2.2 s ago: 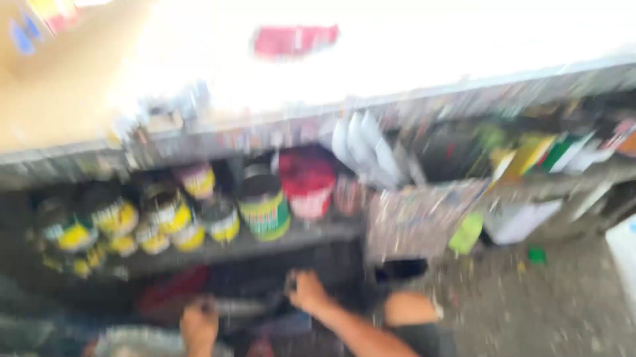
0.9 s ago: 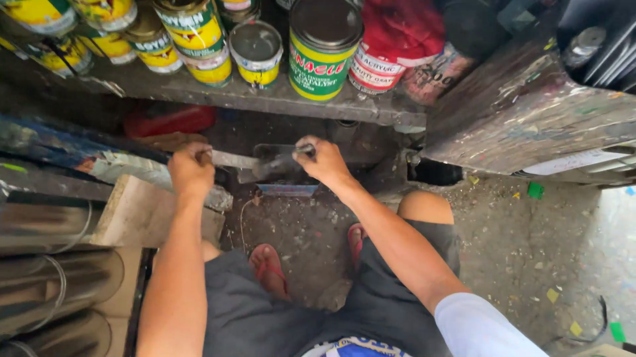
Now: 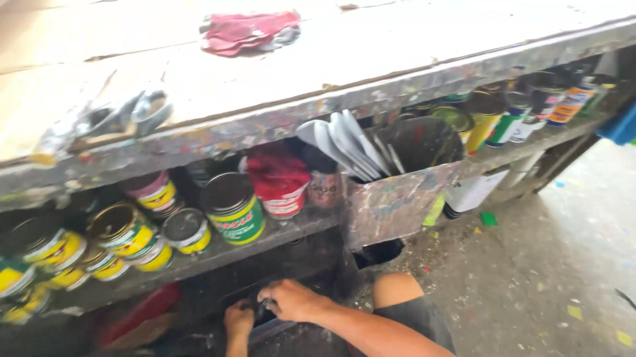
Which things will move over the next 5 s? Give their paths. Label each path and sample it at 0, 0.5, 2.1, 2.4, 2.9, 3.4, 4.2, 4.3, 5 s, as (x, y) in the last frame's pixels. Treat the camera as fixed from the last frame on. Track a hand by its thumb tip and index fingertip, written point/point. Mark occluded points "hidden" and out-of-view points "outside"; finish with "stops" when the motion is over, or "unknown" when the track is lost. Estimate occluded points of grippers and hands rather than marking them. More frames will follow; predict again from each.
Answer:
shiny metal paint spatula: hidden hidden hidden (234, 304) (218, 307) (202, 307) (227, 328) (215, 322) (201, 318)
small dark paintbrush: (262, 305) hidden (280, 278) (269, 286) (269, 293) (267, 293) (256, 303) (256, 303) hidden
red, white and blue rag: (275, 174) (275, 174) (275, 174) (275, 174) (275, 174) (275, 174) (275, 174) (275, 174) (241, 275)
left hand: (250, 310)/(252, 297) (249, 307)/(251, 303) (254, 304)/(254, 305) (219, 298)/(220, 299) (188, 303)/(188, 301) (161, 311)/(160, 309) (212, 333)/(211, 327) (200, 330)/(198, 325) (165, 336)/(160, 340)
right hand: (272, 304)/(260, 300) (279, 311)/(273, 311) (279, 284)/(275, 278) (273, 279)/(274, 278) (273, 280)/(272, 273) (277, 284)/(275, 276) (250, 295)/(248, 278) (259, 233)/(262, 230) (226, 267)/(225, 270)

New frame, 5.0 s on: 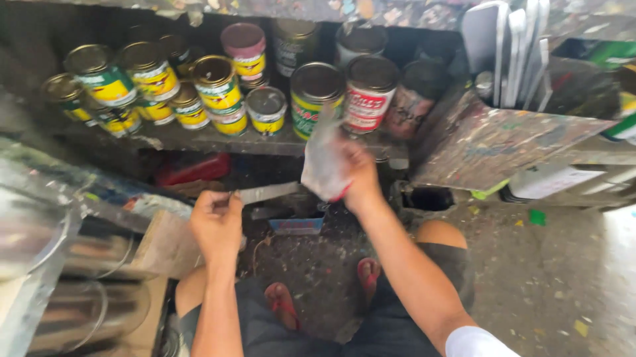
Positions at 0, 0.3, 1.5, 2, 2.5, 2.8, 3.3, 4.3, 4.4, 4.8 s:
shiny metal paint spatula: (266, 192) (271, 191) (340, 137) (329, 131) (327, 129) (331, 128) (321, 141) (264, 189) (271, 196) (334, 203)
red, white and blue rag: (326, 164) (244, 208) (301, 157) (300, 170) (294, 171) (311, 167) (307, 179) (316, 245) (333, 248) (327, 220)
left hand: (235, 195)/(230, 196) (224, 208)/(220, 205) (273, 199)/(267, 203) (282, 205)/(264, 189) (304, 193)/(295, 175) (318, 192)/(308, 196) (310, 193)/(309, 168) (220, 114)/(226, 108) (206, 112)/(206, 111) (350, 147)/(357, 126)
right hand: (313, 153)/(311, 155) (244, 221)/(237, 192) (319, 142)/(314, 142) (307, 153)/(304, 149) (312, 158)/(307, 145) (315, 144)/(311, 142) (310, 162)/(306, 160) (310, 238)/(319, 242) (330, 238)/(321, 236) (348, 242)/(342, 233)

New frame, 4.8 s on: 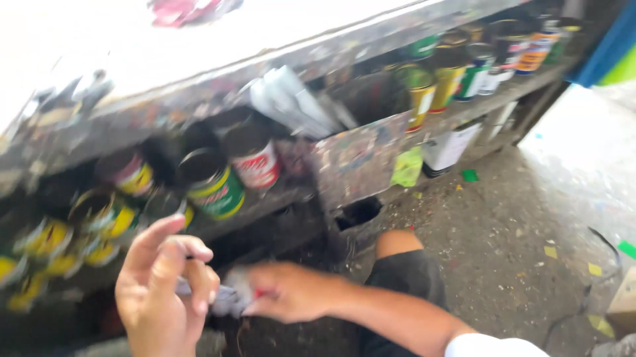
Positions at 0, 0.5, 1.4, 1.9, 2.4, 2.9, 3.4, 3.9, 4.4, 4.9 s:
shiny metal paint spatula: (204, 290) (261, 193) hidden hidden hidden hidden hidden hidden hidden hidden
small dark paintbrush: hidden hidden hidden (262, 270) (255, 268) (234, 279) (249, 265) (240, 270) stops
red, white and blue rag: (243, 292) (280, 280) (271, 254) (253, 198) (236, 146) stops
dark paint-coated metal spatula: hidden hidden (210, 295) (210, 300) (210, 270) (198, 269) (214, 272) (222, 279) stops
left hand: (177, 244)/(181, 223) (277, 228)/(289, 227) (288, 257)/(279, 232) (208, 295)/(201, 289) (185, 282)/(190, 271) (184, 274)/(187, 267) (198, 272)/(200, 267) (209, 278)/(209, 280) (209, 287)/(212, 288) (210, 280)/(210, 281)
right hand: (245, 312)/(245, 303) (282, 285)/(267, 278) (278, 229)/(271, 238) unknown

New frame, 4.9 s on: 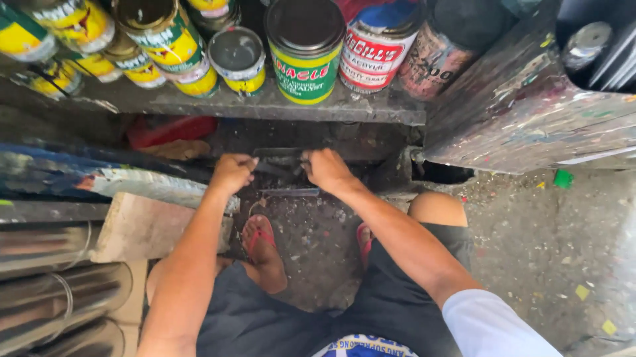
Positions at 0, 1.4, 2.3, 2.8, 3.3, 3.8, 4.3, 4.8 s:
small dark paintbrush: (296, 169) (296, 167) (300, 171) (296, 166) (292, 164) (289, 165) stops
dark paint-coated metal spatula: (270, 170) (271, 172) (263, 177) (258, 173) (257, 172) (263, 169) (262, 169) (265, 164)
left hand: (257, 161)/(254, 161) (261, 167)/(259, 158) (239, 177)/(243, 171) (240, 176)/(243, 169) (240, 175)/(242, 169) (249, 166)/(252, 159) (251, 164)/(254, 156) (256, 166)/(258, 156)
right hand: (307, 165)/(304, 165) (310, 162)/(305, 159) (308, 163)/(305, 160) (310, 158)/(309, 154) (308, 159)/(306, 154) (304, 162)/(298, 157) (298, 164)/(295, 160) (295, 169)/(292, 169)

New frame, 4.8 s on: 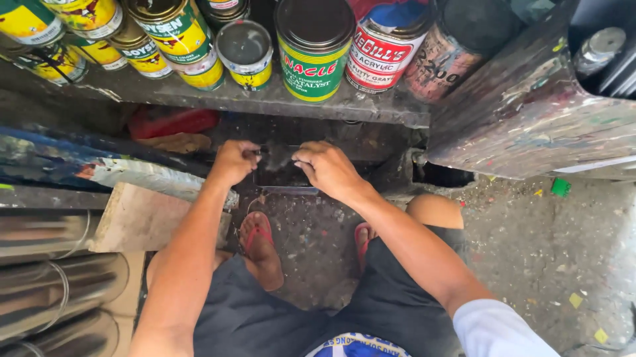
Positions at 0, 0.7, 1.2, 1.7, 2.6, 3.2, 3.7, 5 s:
small dark paintbrush: (286, 161) (295, 169) (281, 161) (296, 167) (304, 154) (303, 154) (305, 162) (306, 156)
dark paint-coated metal spatula: (266, 159) (270, 165) (266, 163) (272, 164) (271, 162) (270, 161) (274, 163) (214, 147)
left hand: (257, 160)/(259, 150) (251, 158)/(251, 157) (251, 158)/(252, 159) (253, 160)/(258, 158) (255, 158)/(260, 154) (253, 158)/(259, 155) (256, 159)/(262, 157) (147, 124)/(149, 124)
right hand: (297, 164)/(294, 164) (305, 175)/(304, 178) (292, 164)/(290, 164) (307, 169)/(307, 170) (320, 146)/(320, 142) (319, 148)/(317, 144) (316, 156)/(312, 153) (312, 147)/(311, 145)

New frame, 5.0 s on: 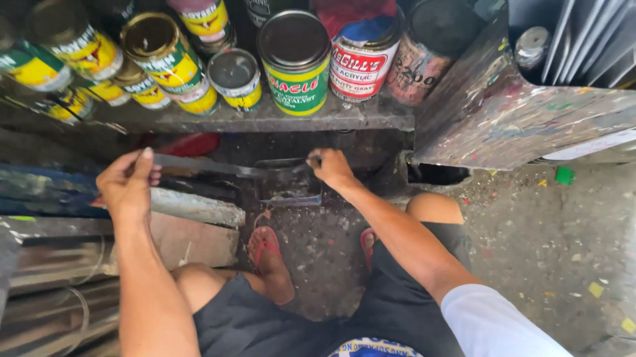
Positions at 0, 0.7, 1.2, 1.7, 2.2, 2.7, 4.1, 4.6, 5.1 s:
small dark paintbrush: (302, 168) (294, 174) (286, 177) (300, 168) (306, 167) (286, 166) (295, 176) (294, 178) (296, 186)
dark paint-coated metal spatula: (214, 167) (216, 166) (260, 173) (265, 169) (267, 174) (228, 174) (233, 172) (271, 175) (267, 187)
left hand: (150, 151)/(152, 151) (145, 150)/(150, 154) (234, 183)/(233, 181) (259, 174)/(262, 161) (260, 178)/(260, 165) (200, 171)/(199, 163) (196, 154)/(192, 157) (261, 168)/(254, 171) (249, 188)/(251, 184)
right hand: (307, 158)/(307, 156) (314, 177)/(302, 178) (293, 181)/(290, 181) (315, 161)/(313, 156) (320, 159)/(316, 154) (303, 165)/(301, 159) (306, 179)/(301, 175) (301, 180)/(300, 179) (300, 180)/(299, 181)

